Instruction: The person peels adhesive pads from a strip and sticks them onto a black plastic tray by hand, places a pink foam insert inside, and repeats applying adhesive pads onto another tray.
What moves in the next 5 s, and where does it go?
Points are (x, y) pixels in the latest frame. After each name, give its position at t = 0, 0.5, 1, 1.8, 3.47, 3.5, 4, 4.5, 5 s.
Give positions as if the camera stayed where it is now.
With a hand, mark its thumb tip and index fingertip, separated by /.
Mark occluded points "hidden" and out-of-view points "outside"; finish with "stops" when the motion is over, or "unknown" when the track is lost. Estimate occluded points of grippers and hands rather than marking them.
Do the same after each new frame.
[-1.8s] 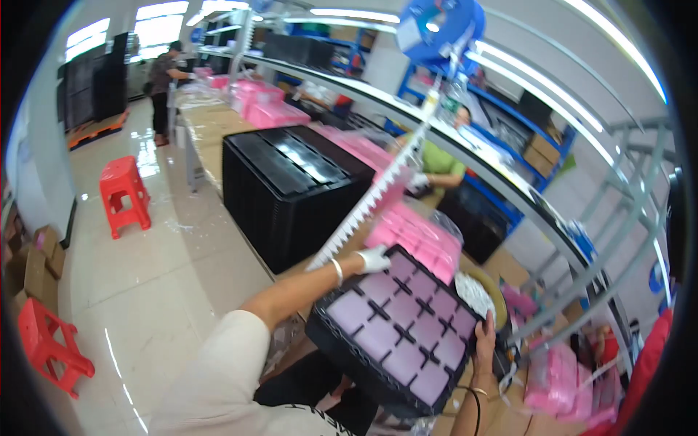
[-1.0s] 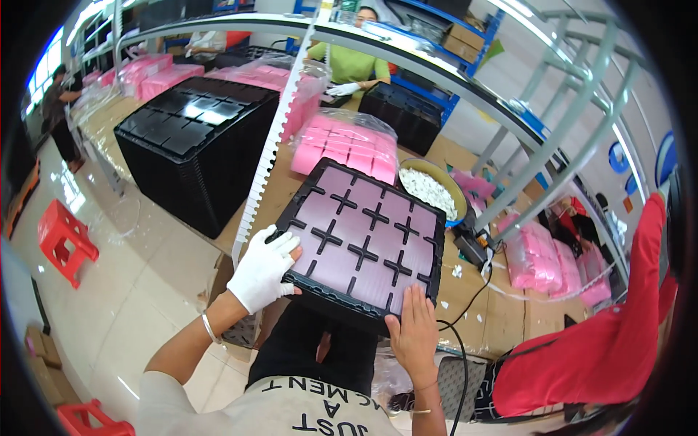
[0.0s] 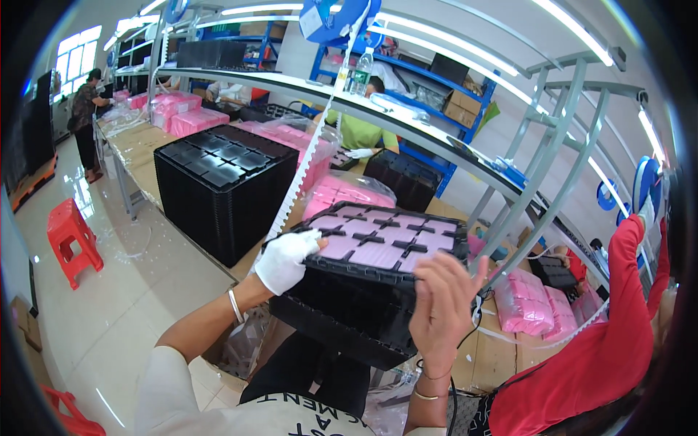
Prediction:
black plastic tray: (376, 242) (167, 123) (222, 155) stops
white strip of adhesive pads: (299, 178) (299, 178) (299, 178) (299, 178) (270, 223) (276, 220) (264, 210) (294, 203) (281, 200)
small white adhesive pad: hidden hidden hidden hidden (339, 230) (339, 231) (340, 231) (339, 231) (330, 249)
left hand: (306, 252)/(324, 241) (140, 171)/(141, 168) (199, 173)/(163, 170) (196, 177)/(189, 163) (252, 330)/(248, 332) (252, 332)/(248, 334) (262, 328)/(263, 325) (265, 323)/(266, 319) (268, 316)/(266, 312)
right hand: (413, 281)/(418, 277) (414, 264)/(417, 252) (322, 197)/(320, 177) (275, 191)/(270, 164) (342, 227)/(344, 226) (342, 228)/(344, 226) (346, 226)/(346, 226) (340, 224)/(344, 228) (338, 246)/(339, 247)

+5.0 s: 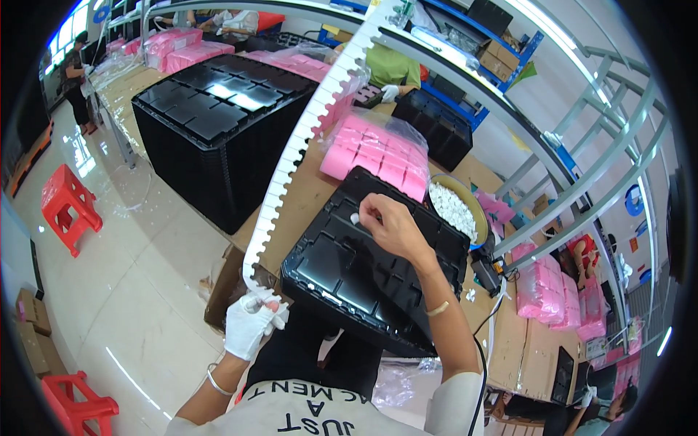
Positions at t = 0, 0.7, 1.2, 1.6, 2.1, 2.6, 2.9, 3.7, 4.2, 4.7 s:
white strip of adhesive pads: (292, 158) (298, 186) (268, 173) (295, 180) (260, 183) (286, 173) (292, 182) (263, 202) (277, 202) (294, 185)
small white adhesive pad: hidden hidden (310, 294) (312, 264) (309, 264) (325, 306) hidden hidden hidden hidden
small white adhesive pad: hidden hidden hidden hidden hidden hidden hidden (427, 335) (424, 331) (459, 256)
left hand: (277, 303)/(274, 295) (301, 319)/(302, 311) (278, 301)/(282, 302) (271, 314)/(268, 316) (280, 311)/(273, 313) (289, 318)/(285, 317) (325, 335)/(321, 329) (299, 334)/(299, 332) (309, 344)/(310, 340) (334, 337)/(330, 325)
right hand: (365, 216)/(367, 217) (326, 326)/(326, 318) (326, 291)/(327, 288) (324, 256)/(325, 256) (317, 258)/(324, 258) (336, 303)/(337, 300) (346, 342)/(348, 328) (438, 331)/(438, 329) (431, 328)/(433, 327) (469, 258)/(468, 260)

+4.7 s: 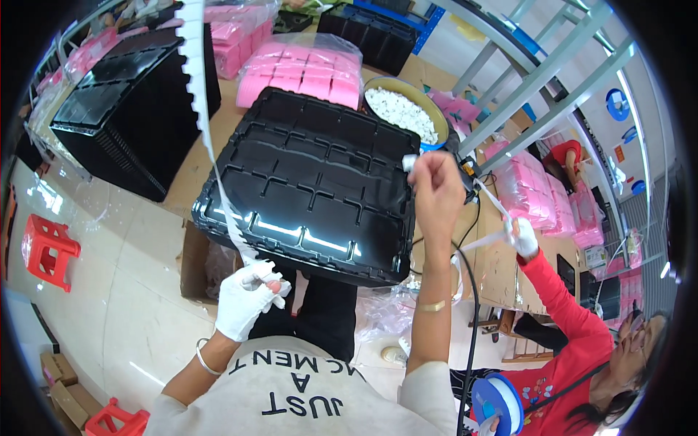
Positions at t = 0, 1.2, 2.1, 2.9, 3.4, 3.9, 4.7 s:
white strip of adhesive pads: (205, 131) (201, 146) (175, 134) (186, 180) (158, 203) (144, 116) (127, 88)
small white adhesive pad: hidden (337, 284) (385, 256) (307, 308) hidden hidden hidden
left hand: (278, 284)/(275, 270) (268, 272)/(270, 271) (243, 283)/(242, 276) (277, 293)/(275, 289) (265, 303)/(273, 296) (211, 260)/(211, 258) (194, 248)/(195, 247)
right hand: (422, 162)/(421, 165) (353, 277)/(357, 275) (391, 248)/(394, 245) (312, 302)/(307, 294) (285, 308)/(290, 303) (417, 150)/(418, 150) (404, 142)/(406, 137)

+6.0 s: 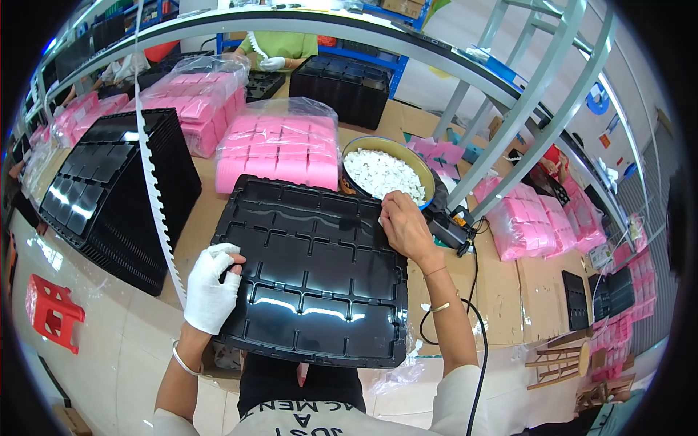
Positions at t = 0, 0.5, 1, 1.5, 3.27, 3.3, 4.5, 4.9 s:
pink foam insert sheet: hidden hidden (279, 159) (281, 156) (305, 245) (304, 247) (309, 268) (304, 266)
left hand: (236, 268)/(239, 262) (226, 205)/(229, 200) (236, 183)/(224, 178) (236, 163)/(223, 161) (216, 255)/(230, 252) (214, 260)/(228, 258) (280, 193)/(247, 154) (254, 188)/(244, 174)
right hand: (386, 218)/(389, 214) (407, 190)/(406, 189) (394, 170)/(397, 173) (331, 182)/(331, 172) (396, 294)/(396, 288) (395, 301)/(395, 296) (376, 207)/(398, 188) (387, 210)/(395, 197)

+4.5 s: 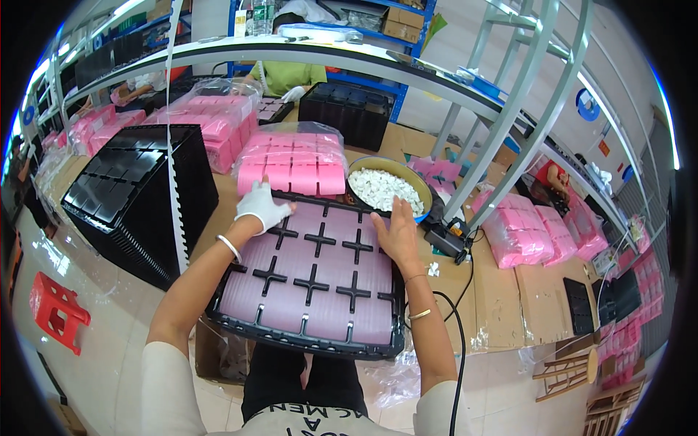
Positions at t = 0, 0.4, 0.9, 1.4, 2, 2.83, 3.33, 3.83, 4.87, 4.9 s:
black plastic tray: (314, 272) (310, 271) (306, 271) (311, 271) (145, 111) (117, 172) (112, 174) (120, 172) stops
white strip of adhesive pads: (172, 180) (172, 180) (172, 180) (172, 180) (172, 180) (172, 180) (172, 180) (185, 189) (187, 241) (187, 241)
left hand: (289, 204)/(260, 169) (266, 200)/(256, 188) (254, 256)/(253, 228) (250, 344)/(245, 319) (74, 215)/(72, 204) (104, 204)/(81, 205) (94, 211)/(79, 206) (198, 335)/(190, 316) (239, 353)/(244, 348) (238, 352)/(244, 347)
right hand: (374, 216)/(394, 199) (385, 220)/(393, 209) (375, 293)/(382, 263) (367, 356)/(370, 341) (394, 294)/(396, 277) (175, 179)/(167, 152) (153, 191)/(143, 167) (176, 300)/(166, 297) (261, 364)/(259, 355) (263, 364)/(262, 356)

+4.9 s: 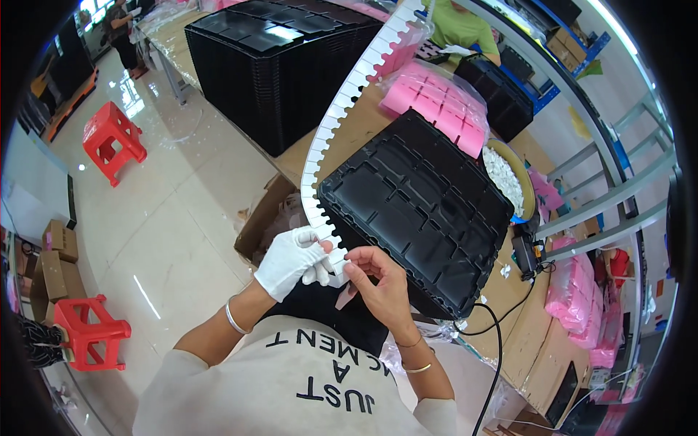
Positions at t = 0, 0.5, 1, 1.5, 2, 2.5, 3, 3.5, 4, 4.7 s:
white strip of adhesive pads: (336, 114) (329, 81) (295, 103) (355, 114) (299, 85) (336, 107) (361, 101) (336, 125) (325, 105) (348, 103)
small white adhesive pad: (340, 266) (411, 149) (415, 134) (414, 135) (372, 203) hidden hidden hidden hidden hidden
left hand: (330, 242)/(334, 240) (301, 225)/(300, 220) (286, 233)/(282, 236) (293, 237)/(293, 233) (287, 212)/(295, 219) (304, 224)/(312, 231) (292, 236)/(289, 236) (296, 243)/(291, 246) (307, 234)/(303, 235) (326, 241)/(321, 237)
right hand: (348, 266)/(349, 258) (423, 150)/(423, 149) (420, 132)/(421, 130) (422, 130)/(422, 129) (379, 200)/(383, 201) (336, 257)/(336, 251) (366, 203)/(366, 201) (361, 195)/(365, 193) (360, 198)/(364, 195) (366, 208)/(368, 207)

